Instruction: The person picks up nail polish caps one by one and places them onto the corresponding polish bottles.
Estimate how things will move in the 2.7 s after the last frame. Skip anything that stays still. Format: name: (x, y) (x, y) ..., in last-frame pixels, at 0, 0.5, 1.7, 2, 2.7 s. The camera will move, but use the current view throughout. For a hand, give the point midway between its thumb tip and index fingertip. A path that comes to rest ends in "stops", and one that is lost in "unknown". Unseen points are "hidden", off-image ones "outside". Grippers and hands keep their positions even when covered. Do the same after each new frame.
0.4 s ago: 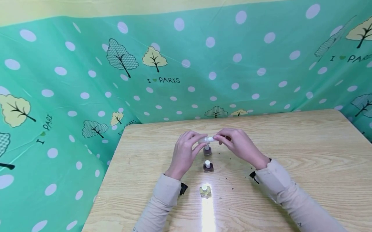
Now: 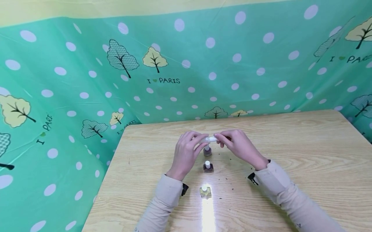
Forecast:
clear nail polish bottle with white cap: (208, 139) (208, 140) (206, 133) (205, 131) (201, 135)
left hand: (206, 140) (206, 140) (203, 134) (201, 133) (198, 138)
right hand: (215, 141) (216, 142) (212, 133) (215, 136) (220, 146)

